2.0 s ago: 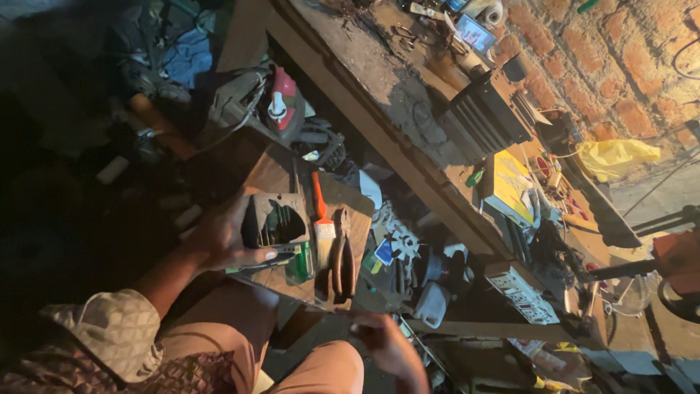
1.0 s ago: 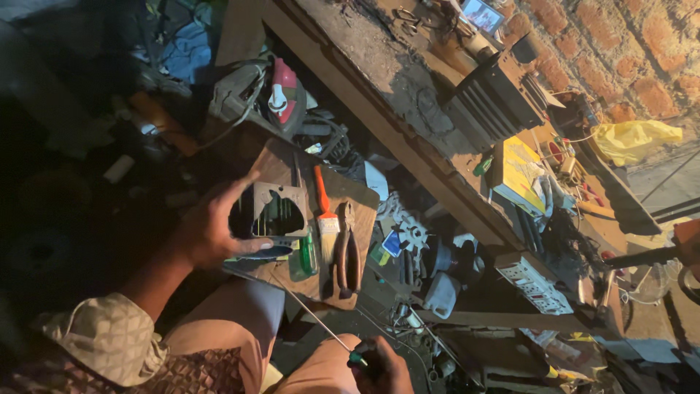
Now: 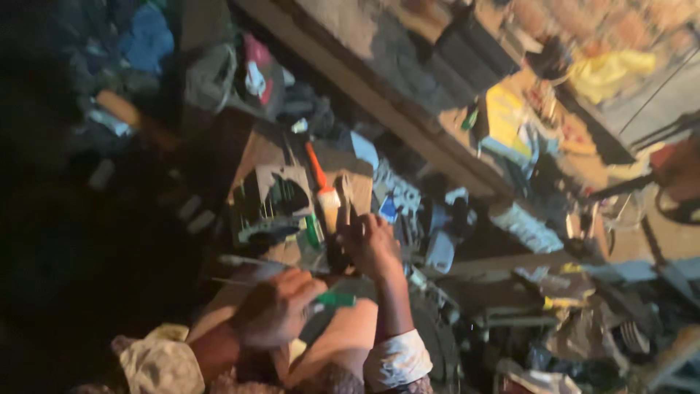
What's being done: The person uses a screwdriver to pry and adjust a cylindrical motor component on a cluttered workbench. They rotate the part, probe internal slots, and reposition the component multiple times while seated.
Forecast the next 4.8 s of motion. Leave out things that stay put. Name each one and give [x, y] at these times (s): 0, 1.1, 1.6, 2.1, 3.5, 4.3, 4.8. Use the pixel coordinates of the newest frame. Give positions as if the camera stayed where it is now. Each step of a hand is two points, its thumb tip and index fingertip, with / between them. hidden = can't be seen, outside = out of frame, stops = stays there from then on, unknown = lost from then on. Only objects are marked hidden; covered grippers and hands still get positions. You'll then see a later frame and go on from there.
thin green-handled screwdriver: [301, 293] [306, 293] [294, 281] [194, 171] [224, 209] [224, 218] [225, 208]
dark-handled pliers: [347, 213] [385, 283] [364, 279] [350, 211] [347, 194] stops
left hand: [317, 314]/[325, 298] [317, 313]/[322, 299] [310, 291]/[312, 278] [211, 182]/[205, 190] [220, 219]/[214, 198] [223, 244]/[216, 211] [225, 230]/[221, 202]
right hand: [342, 237]/[355, 224] [383, 306]/[372, 283] [370, 295]/[358, 275] [346, 233]/[361, 221] [333, 228]/[346, 205] [330, 234]/[346, 206] [332, 227]/[347, 203]

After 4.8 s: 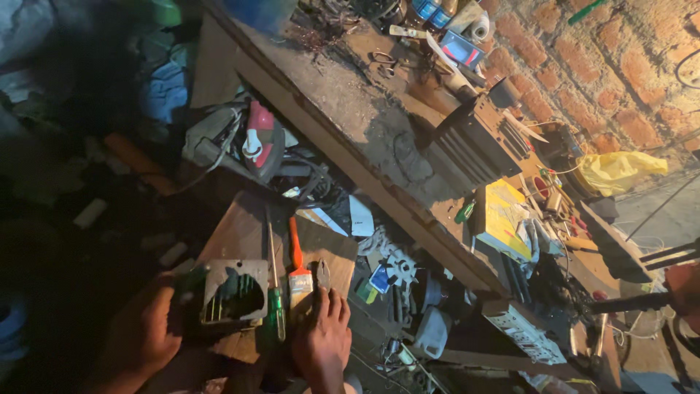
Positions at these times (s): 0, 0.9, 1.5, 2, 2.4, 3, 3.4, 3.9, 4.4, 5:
thin green-handled screwdriver: [184, 285] [184, 285] [188, 284] [187, 284] [187, 283] [188, 283] [186, 282] [185, 283] [184, 277] [198, 261]
large green-handled screwdriver: [275, 281] [275, 281] [275, 281] [275, 281] [275, 281] [275, 281] [275, 281] [275, 281] [275, 281] [283, 297]
left hand: [179, 310]/[181, 279] [184, 312]/[188, 276] [186, 313]/[191, 281] [185, 309]/[189, 276] [187, 308]/[191, 280] [182, 315]/[190, 281] [179, 312]/[187, 273] [176, 310]/[184, 269] [205, 258]/[201, 252] [216, 226]/[210, 224]
right hand: [303, 313]/[323, 286] [302, 313]/[325, 287] [303, 314]/[324, 287] [303, 313]/[325, 287] [304, 313]/[326, 286] [303, 313]/[327, 286] [301, 314]/[325, 286] [302, 313]/[324, 285] [261, 338]/[282, 286] [273, 322]/[298, 302]

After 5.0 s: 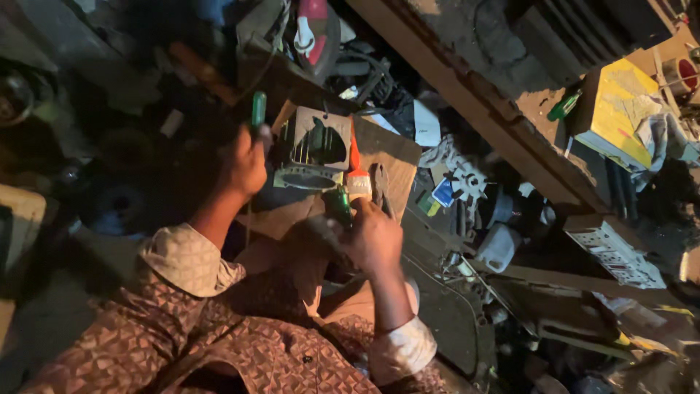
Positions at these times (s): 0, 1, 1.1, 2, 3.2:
thin green-handled screwdriver: [254, 153] [387, 312] [402, 304] [362, 218] [360, 223]
large green-handled screwdriver: [342, 200] [527, 282] [520, 279] [452, 246] [379, 271]
left hand: [271, 123]/[266, 122] [385, 318]/[395, 326] [383, 315]/[393, 323] [342, 240]/[358, 229] [317, 161]/[300, 117]
right hand: [333, 221]/[357, 205] [568, 347]/[581, 333] [563, 338]/[571, 326] [491, 288]/[503, 274] [398, 289]/[427, 258]

